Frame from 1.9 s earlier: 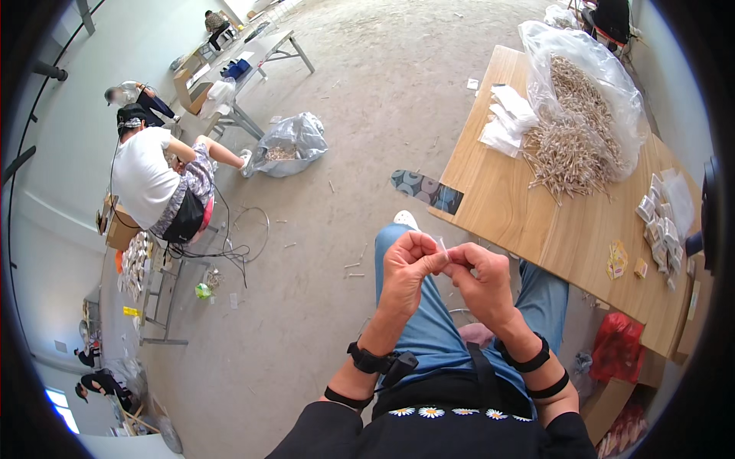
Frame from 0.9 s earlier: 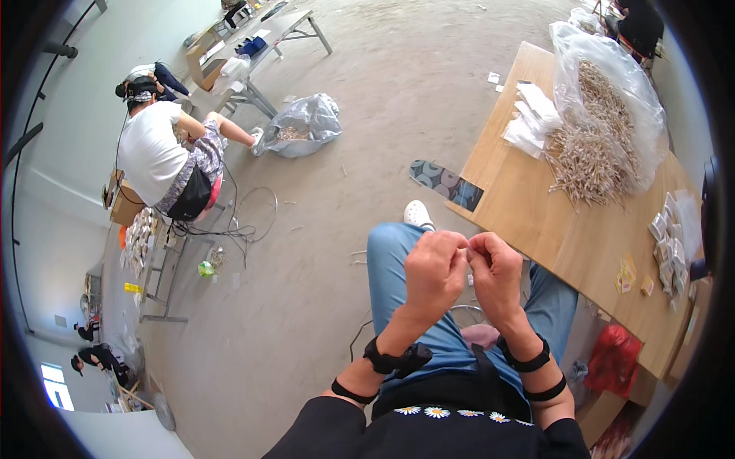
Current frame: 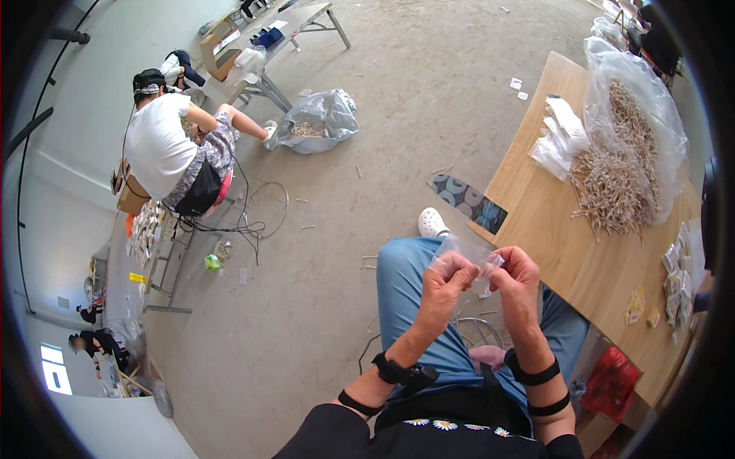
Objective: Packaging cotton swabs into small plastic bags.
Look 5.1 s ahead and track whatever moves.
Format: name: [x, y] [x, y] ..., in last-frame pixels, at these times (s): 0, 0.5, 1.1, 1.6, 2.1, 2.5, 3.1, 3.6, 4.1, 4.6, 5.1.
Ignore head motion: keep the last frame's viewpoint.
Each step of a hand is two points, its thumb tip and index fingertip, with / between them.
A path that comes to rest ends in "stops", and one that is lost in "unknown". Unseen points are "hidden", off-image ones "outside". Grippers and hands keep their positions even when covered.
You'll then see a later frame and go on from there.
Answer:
small clear plastic bag: [462, 259] [452, 250] [399, 193] [410, 179] [414, 169] [417, 172] [449, 191] [443, 191] [455, 189] stops
left hand: [476, 267]/[472, 273] [477, 261]/[475, 264] [413, 190]/[408, 199] [424, 176]/[416, 185] [431, 177]/[426, 182] [431, 179]/[425, 180] [465, 196]/[456, 199] [442, 213]/[434, 211] [507, 305]/[507, 296] outside [531, 425]/[542, 418]
right hand: [488, 268]/[491, 261] [485, 262]/[486, 257] [537, 244]/[542, 245] [536, 245]/[541, 248] [535, 246]/[540, 248] [534, 245]/[538, 247] [530, 241]/[536, 243] [522, 237]/[527, 238] [528, 245]/[530, 239] [580, 255]/[579, 250] [574, 336]/[580, 333]

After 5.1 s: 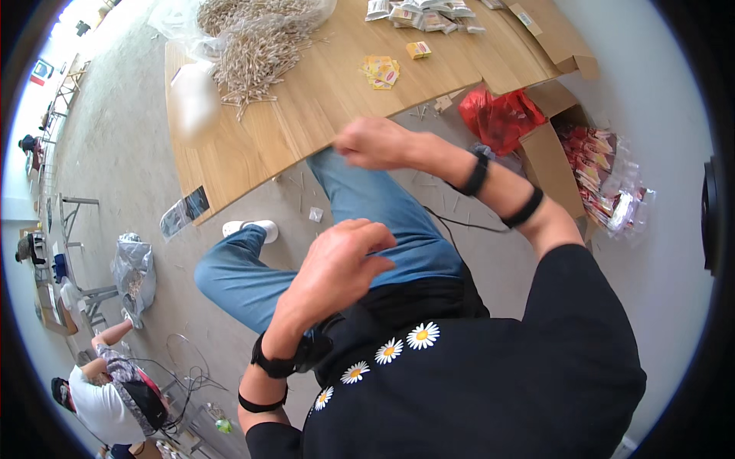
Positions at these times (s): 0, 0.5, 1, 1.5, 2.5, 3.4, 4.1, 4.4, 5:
left hand: [387, 264]/[388, 246] [442, 276]/[441, 263] [458, 274]/[455, 265] [467, 269]/[465, 258] [440, 247]/[451, 236] [450, 263]/[458, 253] [433, 262]/[444, 254] [452, 269]/[447, 258] [447, 262]/[450, 254]
right hand: [350, 161]/[352, 153] [470, 276]/[478, 278] [476, 297]/[470, 290] [475, 278]/[473, 274] [466, 266]/[466, 266] [463, 264]/[459, 257] [487, 260]/[494, 258] [471, 288]/[472, 284] [463, 273]/[466, 273]

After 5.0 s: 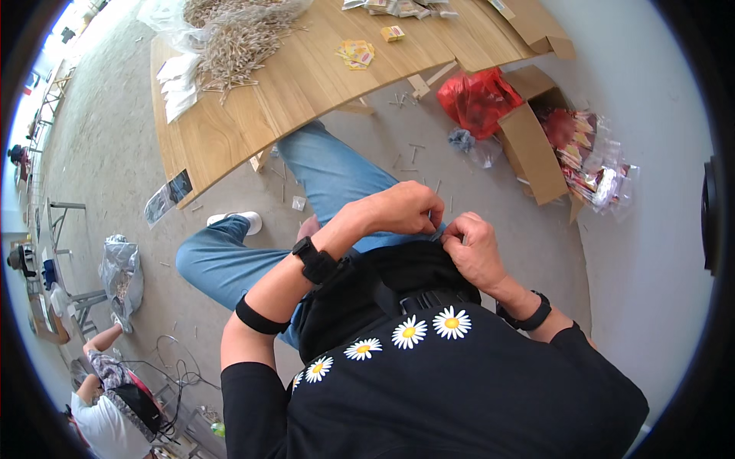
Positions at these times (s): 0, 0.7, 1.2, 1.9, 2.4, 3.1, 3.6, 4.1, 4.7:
white tissue: hidden [447, 240] [430, 150] [361, 177] hidden hidden [505, 380] [595, 335] hidden
left hand: [430, 228]/[432, 222] [422, 230]/[430, 222] [417, 197]/[424, 172] [335, 156]/[335, 138] [313, 187]/[300, 171] [316, 188]/[305, 174] [319, 188]/[306, 173] [323, 192]/[311, 178] [313, 191]/[305, 176]
right hand: [448, 240]/[451, 240] [459, 240]/[462, 240] [461, 119]/[450, 122] [368, 180]/[350, 160] [696, 304]/[674, 318] [696, 300]/[662, 297] [643, 304]/[620, 311] [637, 240]/[625, 272] [505, 324]/[513, 315]

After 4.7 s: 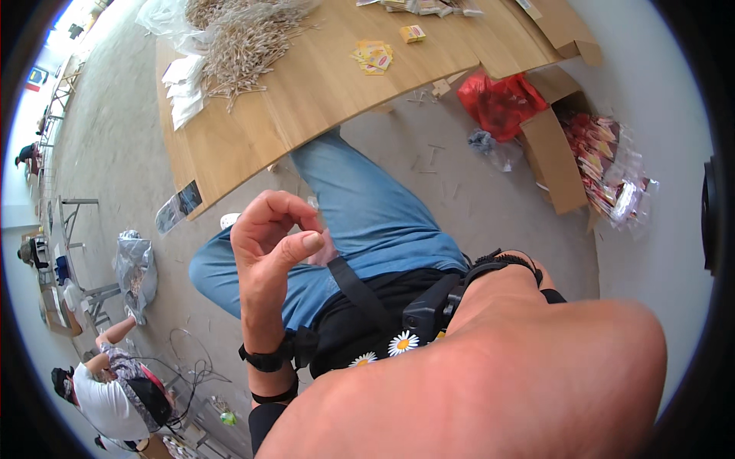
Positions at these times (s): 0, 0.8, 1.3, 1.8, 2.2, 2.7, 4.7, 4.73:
white tissue: hidden hidden outside [384, 215] [386, 110] [449, 23] [438, 35] [438, 35]
left hand: [318, 238]/[310, 215] [334, 238]/[322, 217] [348, 234]/[336, 218] [332, 232]/[321, 215] [311, 203]/[303, 190] [231, 173]/[225, 168] [244, 189]/[230, 182] [245, 188]/[230, 181]
right hand: outside outside outside outside [435, 116]/[422, 112] [454, 49]/[453, 34] [253, 155]/[249, 143] [253, 157]/[251, 144]

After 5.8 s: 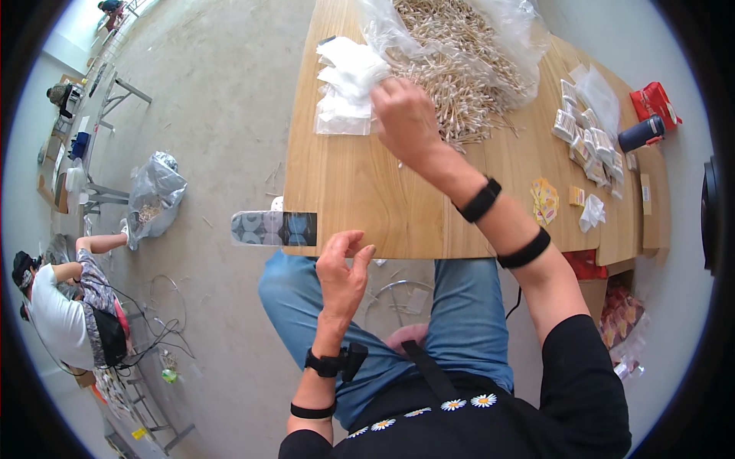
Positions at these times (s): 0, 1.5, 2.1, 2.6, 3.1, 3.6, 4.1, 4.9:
left hand: [369, 248]/[361, 236] [408, 259]/[403, 222] [411, 262]/[401, 217] [416, 260]/[408, 208] [428, 259]/[418, 199] stops
right hand: [385, 112]/[378, 101] [417, 197]/[414, 192] [462, 189]/[460, 186] [427, 211]/[427, 205] [424, 162]/[429, 161] [445, 173]/[445, 173] [435, 198]/[436, 195] [429, 191]/[432, 186]

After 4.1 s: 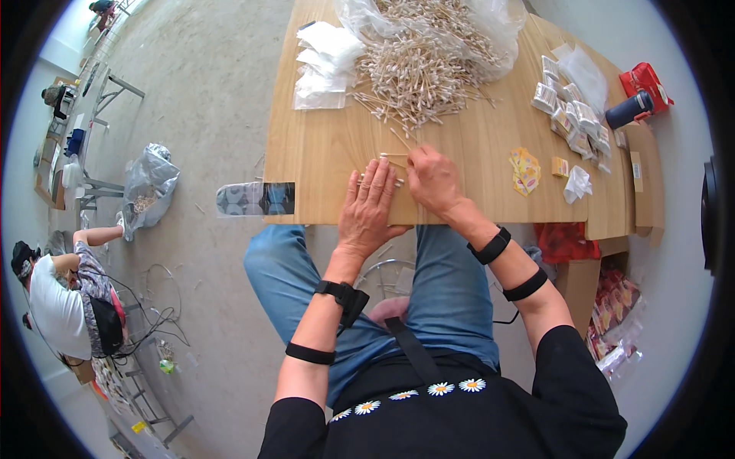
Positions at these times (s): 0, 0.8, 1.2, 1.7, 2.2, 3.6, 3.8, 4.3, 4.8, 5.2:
right hand: [411, 169]/[412, 166] [405, 162]/[408, 158] [422, 144]/[421, 139] [420, 155]/[421, 151] [393, 144]/[395, 144] [404, 159]/[403, 158] [404, 157]/[403, 155] [421, 149]/[426, 146] [422, 151]/[423, 149] [413, 160]/[412, 157]

